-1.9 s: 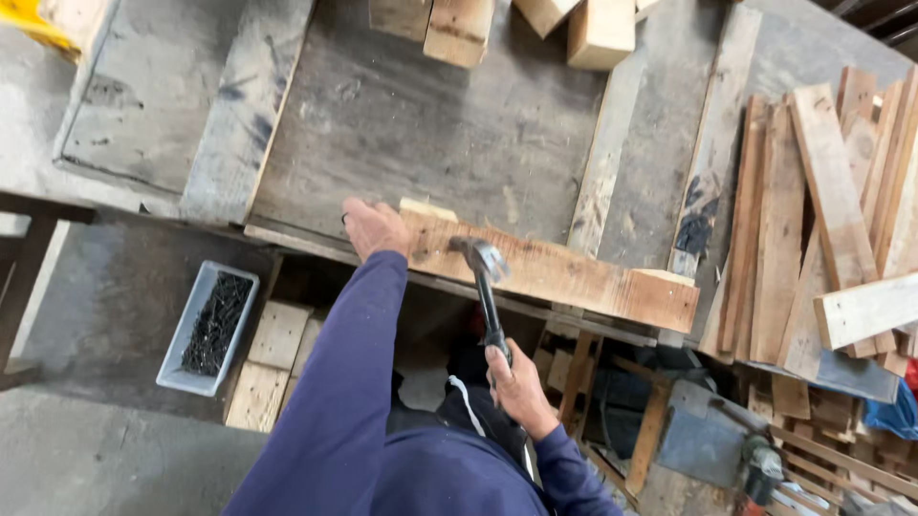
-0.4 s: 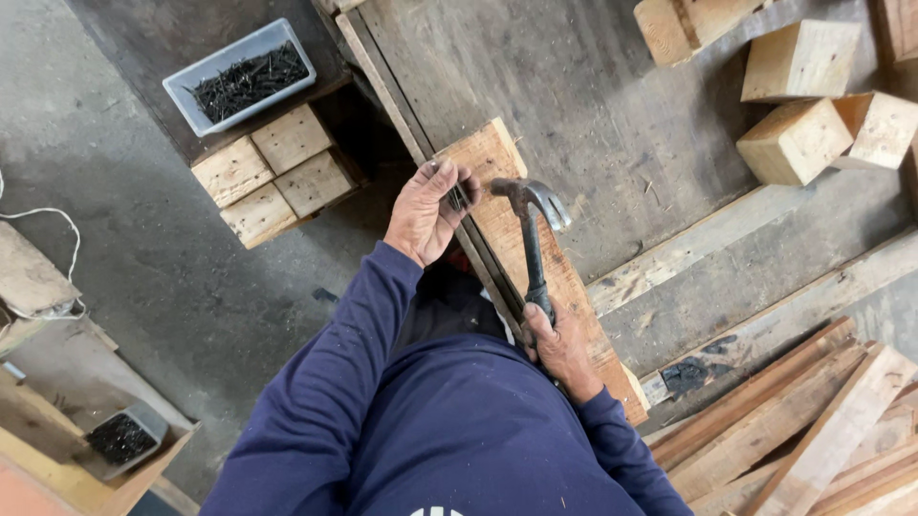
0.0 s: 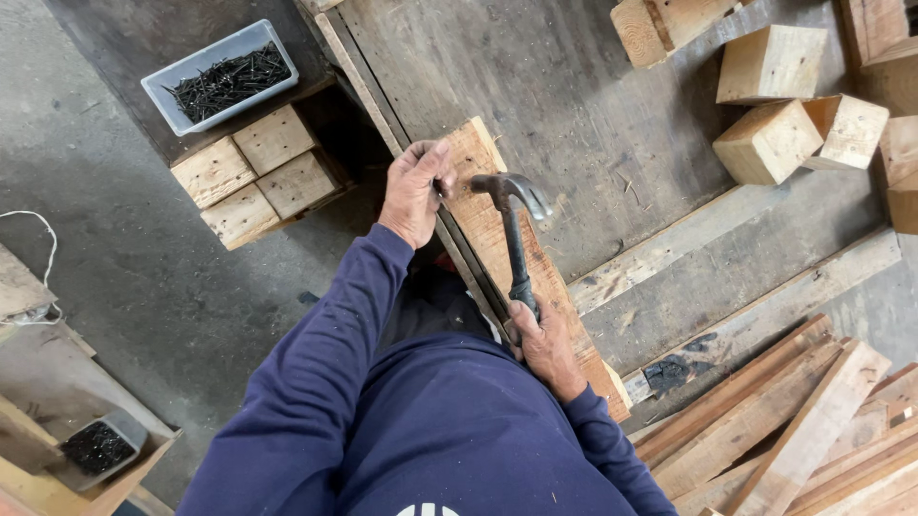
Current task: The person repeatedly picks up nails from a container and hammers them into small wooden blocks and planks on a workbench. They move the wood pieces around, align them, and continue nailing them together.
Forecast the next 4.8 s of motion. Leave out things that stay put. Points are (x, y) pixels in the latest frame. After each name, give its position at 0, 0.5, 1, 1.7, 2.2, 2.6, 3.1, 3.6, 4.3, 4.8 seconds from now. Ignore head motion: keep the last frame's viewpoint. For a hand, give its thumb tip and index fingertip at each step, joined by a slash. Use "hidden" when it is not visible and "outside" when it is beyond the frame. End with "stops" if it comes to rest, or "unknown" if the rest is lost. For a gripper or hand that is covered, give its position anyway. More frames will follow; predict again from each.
claw hammer with black grip: (515, 251) (523, 240) (521, 241) (545, 243) (572, 230) (547, 216) (554, 203) (564, 208) (637, 187) (553, 216)
reddish plank with blocks nailed on: (524, 265) (524, 265) (524, 265) (507, 251) (511, 259) (514, 265) (520, 266) (528, 272) (544, 260) (539, 256)
left hand: (440, 146)/(438, 157) (438, 139)/(438, 153) (451, 191)/(450, 166) (468, 151)/(464, 137) (438, 111)/(440, 97) (426, 99)/(422, 107) (421, 97)/(418, 103) (420, 100)/(420, 105) (422, 94)/(420, 104) (421, 88)/(418, 97)
right hand: (513, 302)/(511, 309) (521, 292)/(520, 297) (519, 294)/(522, 303) (533, 297)/(532, 297) (555, 292)/(547, 285) (552, 269)/(555, 276) (566, 243)/(568, 254) (573, 253)/(575, 266) (615, 259)/(603, 253) (559, 256)/(563, 252)

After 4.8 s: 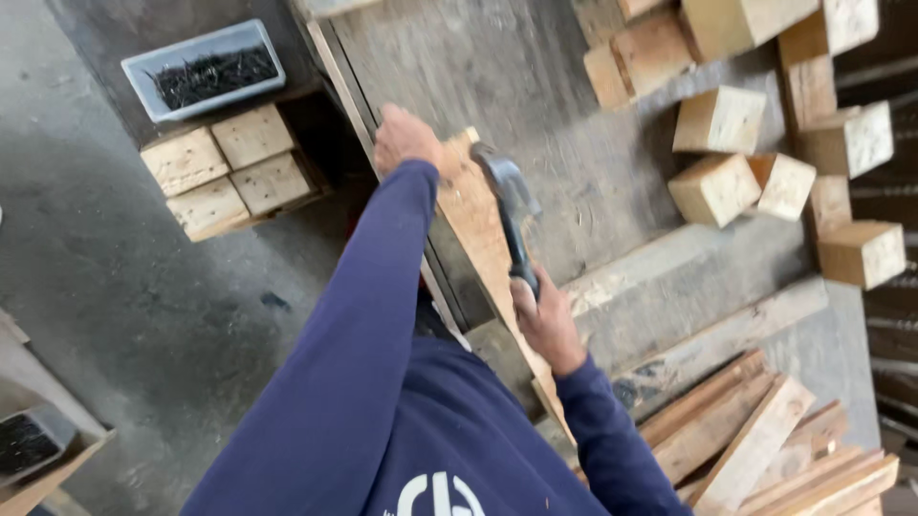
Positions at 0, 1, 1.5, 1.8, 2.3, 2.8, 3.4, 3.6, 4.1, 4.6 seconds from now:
claw hammer with black grip: (514, 236) (550, 253) stops
reddish plank with blocks nailed on: (496, 272) (502, 293) (690, 312) (880, 266) (841, 222) (806, 184) (825, 282) stops
pale wooden block with splintered edge: (720, 120) (720, 120) (720, 120) (720, 120) (720, 120) (720, 120) (690, 137) (705, 134) (679, 142) (496, 253)
wooden block with orange end grain: (713, 189) (713, 189) (713, 189) (713, 189) (713, 189) (713, 189) (709, 195) (718, 193) (719, 200) (614, 346)
bunch of dark nails: hidden hidden hidden (747, 191) (677, 198) (689, 181) hidden hidden hidden hidden
left hand: (400, 104)/(397, 111) (503, 244)/(500, 219) (691, 182)/(692, 174) (762, 206)/(759, 201) (693, 212)/(686, 214) (702, 193)/(693, 193) (680, 139)/(664, 113) (676, 155)/(687, 96) (636, 157)/(686, 99) (457, 275)/(504, 208)
right hand: (515, 274)/(521, 271) (511, 318)/(531, 275) (751, 329)/(803, 294) (879, 267)/outside unknown

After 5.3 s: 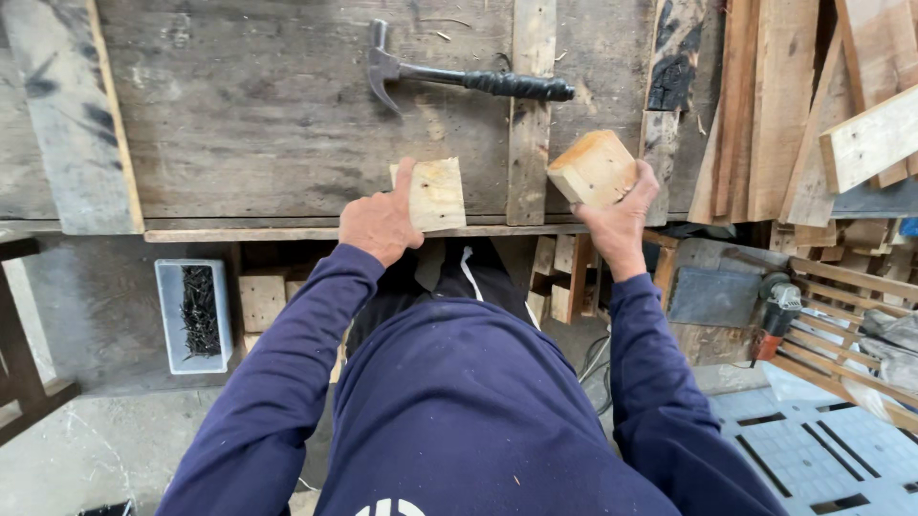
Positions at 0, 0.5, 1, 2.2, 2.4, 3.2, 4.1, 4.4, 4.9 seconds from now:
pale wooden block with splintered edge: (430, 195) (401, 186) (393, 191) (393, 191) (393, 191) (393, 191) (396, 183) (401, 187) (402, 203)
wooden block with orange end grain: (592, 171) (613, 199) (583, 147) (619, 202) (615, 200) (625, 198) stops
wooden block with nail holes: hidden hidden hidden hidden hidden outside (495, 157) (470, 186) (471, 192)
left hand: (411, 237)/(403, 156) (411, 241)/(370, 144) (532, 202)/(500, 157) (561, 243)/(565, 207) (522, 209)/(514, 193) (438, 137)/(432, 131) (420, 113)/(416, 108) (408, 197)/(375, 143) (393, 214)/(385, 169)
right hand: (574, 198)/(642, 153) (586, 197)/(657, 206) (562, 189)/(581, 168) (624, 229)/(622, 172) (630, 230)/(627, 168) outside (503, 204)/(526, 126) (446, 237)/(504, 165) (476, 231)/(499, 153)

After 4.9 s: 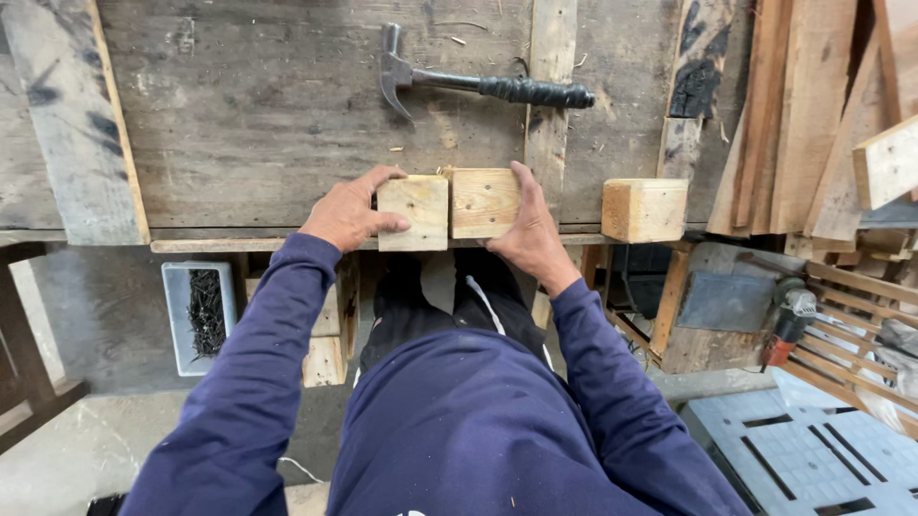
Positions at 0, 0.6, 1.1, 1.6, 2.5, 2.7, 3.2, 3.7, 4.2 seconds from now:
pale wooden block with splintered edge: (413, 212) (421, 210) (390, 203) (330, 208) (339, 204) stops
pale wooden plank: (889, 162) (889, 162) (889, 162) (889, 162) outside (862, 156) (649, 236) (542, 139) (517, 132)
left hand: (403, 224)/(395, 176) (424, 252)/(410, 154) (395, 236)/(384, 164) (405, 260)/(378, 155) (621, 215)/(585, 174) (681, 209)/(654, 200) (477, 244)/(483, 257) (297, 146)/(320, 168) (267, 137)/(290, 166)
right hand: (489, 242)/(515, 162) (474, 237)/(512, 163) (486, 234)/(480, 166) (492, 238)/(497, 170) (907, 169)/(885, 153) (776, 197)/(755, 176) (879, 203)/(852, 173) (784, 138)/(781, 145) (736, 133)/(735, 139)

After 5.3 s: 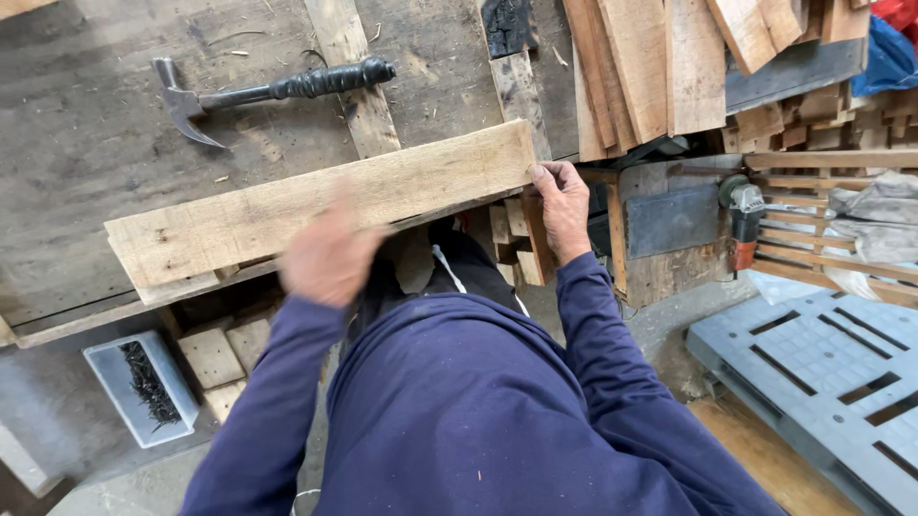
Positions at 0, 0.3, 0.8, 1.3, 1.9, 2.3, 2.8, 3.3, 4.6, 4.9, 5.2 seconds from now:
claw hammer with black grip: (273, 90) (273, 90) (273, 90) (273, 90) (273, 90) (273, 90) (275, 78) (411, 46) (546, 261) (536, 258) (533, 280)
pale wooden plank: (327, 204) (333, 201) (355, 206) (358, 208) (354, 208) (340, 218) (334, 214) (334, 214) (334, 214) (339, 213) (345, 206)
bunch of dark nails: hidden hidden hidden hidden hidden (444, 160) hidden hidden (464, 185) (490, 147) (489, 160)
left hand: (381, 235)/(334, 181) (447, 216)/(406, 145) (489, 221)/(449, 138) (492, 210)/(467, 134) (495, 209)/(471, 137) (474, 164)/(454, 139) (462, 137)/(453, 125) (474, 129)/(473, 130) (487, 149)/(485, 147) (513, 150)/(510, 146) (514, 161)/(511, 152)
right hand: (531, 162)/(531, 164) (527, 179)/(527, 172) (520, 194)/(522, 174) (519, 204)/(510, 116) (526, 199)/(508, 121) (543, 156)/(519, 104) (319, 97)/(294, 59) (460, 117)/(459, 103) (527, 306)/(531, 310) (521, 301)/(526, 305) (507, 306)/(505, 312)

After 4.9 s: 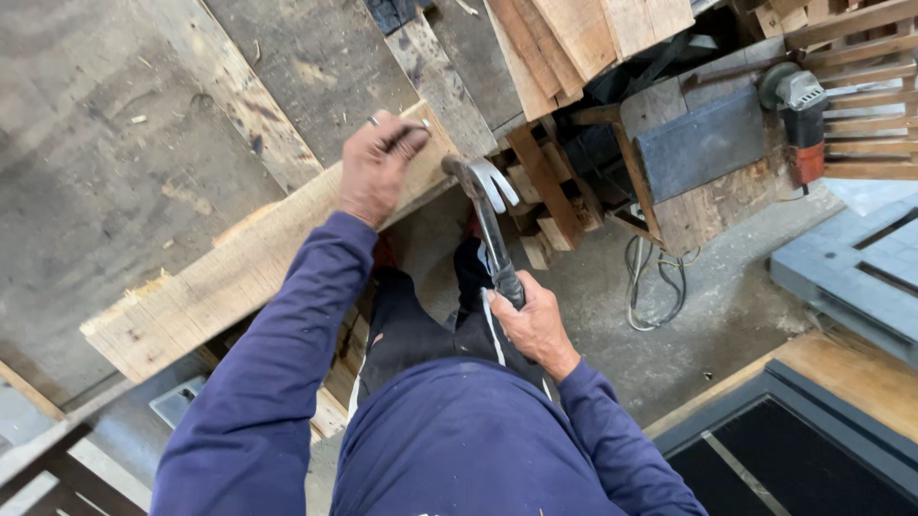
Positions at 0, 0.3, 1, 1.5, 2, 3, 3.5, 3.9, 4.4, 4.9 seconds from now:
claw hammer with black grip: (495, 244) (493, 270) (427, 292) (444, 289) (462, 290) (476, 258) (477, 246) (586, 319) (647, 366) (521, 222)
pale wooden plank: (270, 251) (276, 241) (282, 233) (283, 235) (280, 236) (266, 253) (262, 258) stops
bunch of dark nails: (397, 140) (403, 154) (405, 151) (407, 151) (410, 152) (426, 159) hidden hidden hidden (355, 130)
left hand: (423, 136)/(421, 131) (431, 147)/(425, 137) (431, 143)/(426, 139) (432, 146)/(424, 141) (432, 148)/(428, 141) (446, 161)/(445, 150) (389, 124)/(394, 112) (376, 117)/(381, 106) (374, 107)/(380, 100) (367, 105)/(366, 97)
right hand: (490, 293)/(499, 296) (471, 304)/(473, 310) (402, 310)/(396, 320) (421, 307)/(413, 316) (435, 316)/(434, 323) (461, 302)/(468, 310) (480, 288)/(484, 305) (510, 311)/(518, 294) (538, 312)/(545, 292) (488, 272)/(499, 262)

